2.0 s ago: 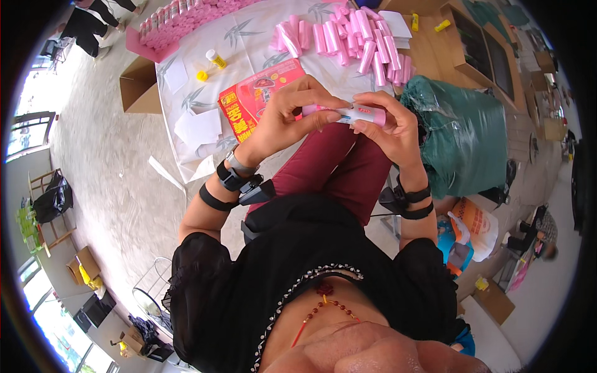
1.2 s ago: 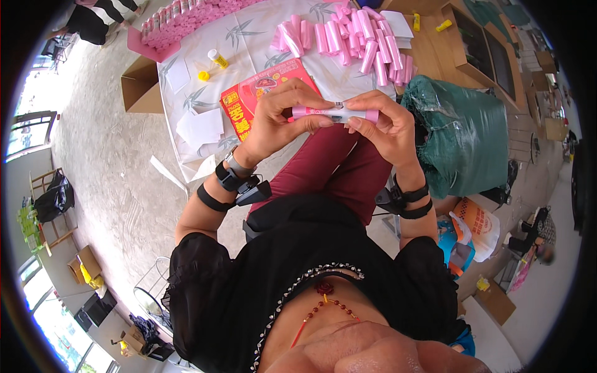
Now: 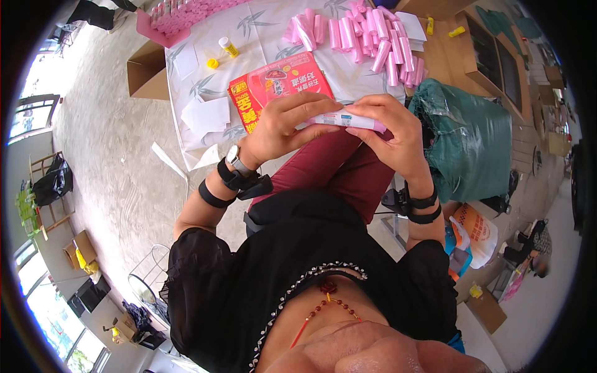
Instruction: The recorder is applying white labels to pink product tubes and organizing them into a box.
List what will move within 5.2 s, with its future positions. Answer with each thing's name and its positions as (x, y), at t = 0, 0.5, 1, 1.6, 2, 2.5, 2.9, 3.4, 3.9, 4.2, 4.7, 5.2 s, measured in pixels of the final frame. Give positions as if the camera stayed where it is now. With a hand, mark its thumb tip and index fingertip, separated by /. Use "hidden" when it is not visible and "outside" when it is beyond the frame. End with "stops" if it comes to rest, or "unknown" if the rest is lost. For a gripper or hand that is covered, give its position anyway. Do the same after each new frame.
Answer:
pink tube with printed label: (343, 119) (342, 115) (341, 108) (335, 98) (328, 94) (310, 95) (306, 90) (292, 82) (206, 33) (167, 16) (154, 8) (153, 9)
left hand: (332, 132)/(338, 105) (325, 132)/(319, 112) (322, 117)/(301, 80) (320, 87)/(318, 66) (335, 107)/(328, 79) (308, 85)/(306, 76) (294, 81)/(301, 77) (302, 95)/(302, 85) (209, 49)/(222, 49) (170, 24)/(166, 24) (155, 15)/(153, 16) (186, 27)/(187, 25)
right hand: (353, 131)/(350, 108) (351, 129)/(371, 116) (351, 122)/(374, 97) (350, 118)/(356, 106) (337, 115)/(351, 97) (321, 115)/(324, 103) (318, 111)/(318, 103) (309, 109)/(309, 99) (323, 84)/(327, 75) (329, 79)/(331, 71) (328, 81)/(327, 74) (326, 80)/(327, 73)

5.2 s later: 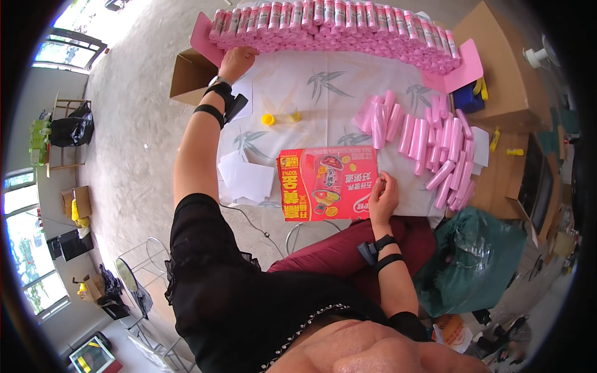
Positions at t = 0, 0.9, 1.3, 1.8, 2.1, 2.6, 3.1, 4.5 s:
left hand: (252, 53)/(254, 51) (260, 51)/(261, 51) (274, 53)/(274, 52) (267, 54)/(265, 54) (244, 54)/(244, 53) (282, 56)/(281, 57) (309, 51)/(311, 52) (344, 63)/(345, 55)

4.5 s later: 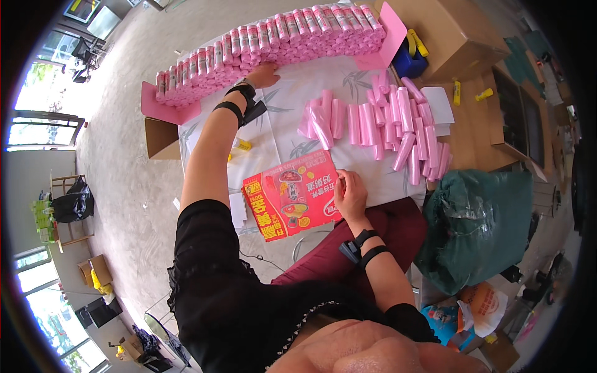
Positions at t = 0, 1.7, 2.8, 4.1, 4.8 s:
bunch of white paper labels: (237, 209) (237, 209) (237, 209) (237, 209) (223, 214)
left hand: (278, 77)/(278, 69) (368, 67)/(372, 53) (366, 62)/(367, 52) (242, 226)/(241, 219) (234, 221)/(239, 222)
right hand: (340, 180)/(340, 172) (338, 181)/(338, 173) (328, 180)/(327, 172) (265, 201)/(259, 190) (237, 201)/(240, 191)

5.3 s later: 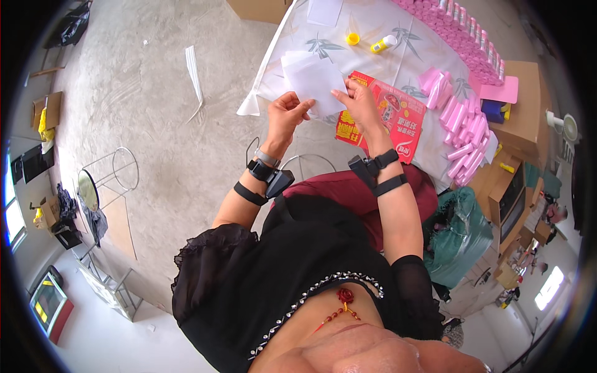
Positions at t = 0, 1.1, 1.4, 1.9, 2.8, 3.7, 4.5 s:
bunch of white paper labels: (317, 87) (408, 148) (428, 165) (437, 176) (437, 177) (426, 176) (425, 174)
left hand: (312, 101)/(310, 101) (376, 123)/(386, 120) (399, 138)/(409, 135) (411, 149)/(420, 147) (406, 141)/(414, 145) stops
right hand: (331, 91)/(330, 84) (405, 157)/(412, 149) (419, 171)/(428, 164) (423, 177)/(434, 169) unknown

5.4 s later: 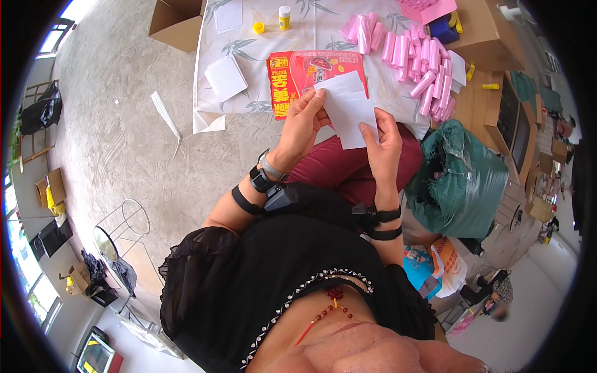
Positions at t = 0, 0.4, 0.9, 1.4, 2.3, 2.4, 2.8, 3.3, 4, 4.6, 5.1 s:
bunch of white paper labels: (348, 110) (347, 112) (345, 108) (344, 106) (342, 107) (342, 108) (340, 107) (335, 106) (328, 105) (339, 82) (332, 87)
left hand: (319, 90)/(334, 94) (320, 94)/(334, 93) (323, 96)/(332, 90) (323, 96)/(332, 91) (325, 98)/(333, 93) (324, 97)/(334, 93) (324, 97)/(333, 93) (318, 94)/(327, 90) (314, 91)/(321, 88) (304, 89)/(301, 84) (310, 88)/(308, 81)
right hand: (361, 126)/(368, 109) (359, 126)/(367, 111) (361, 125)/(370, 109) (359, 122)/(369, 104) (362, 118)/(364, 116) (362, 118)/(364, 117) (360, 116)/(364, 115) (347, 100)/(349, 93) (337, 97)/(341, 105) (346, 85)/(348, 83) (339, 84)/(339, 81)

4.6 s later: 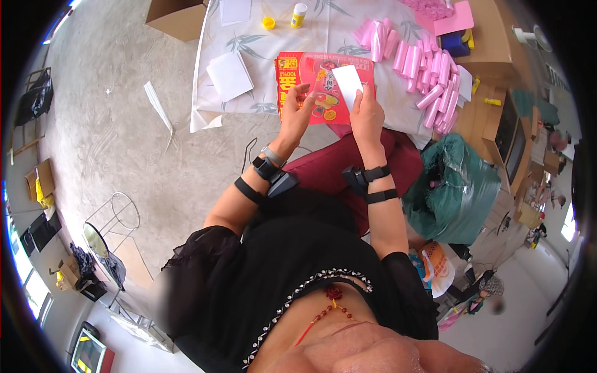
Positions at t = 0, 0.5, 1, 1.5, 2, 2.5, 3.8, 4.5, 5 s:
bunch of white paper labels: (350, 89) (342, 93) (332, 92) (328, 88) (328, 85) stops
yellow and white glue stick: (298, 15) (298, 15) (298, 15) (298, 15) (298, 15) (290, 14) (335, 70) (347, 72) (321, 66)
left hand: (314, 93)/(310, 87) (320, 93)/(317, 85) (323, 87)/(319, 85) (323, 85)/(316, 78) (320, 86)/(310, 72) (293, 22)/(279, 11) (329, 77)/(328, 65) (340, 79)/(341, 67) (315, 74)/(315, 61)
right hand: (357, 93)/(359, 91) (350, 90)/(349, 87) (338, 88)/(341, 89) (334, 86)/(343, 81) (329, 93)/(331, 86) (324, 92)/(327, 84) (321, 96)/(326, 88) stops

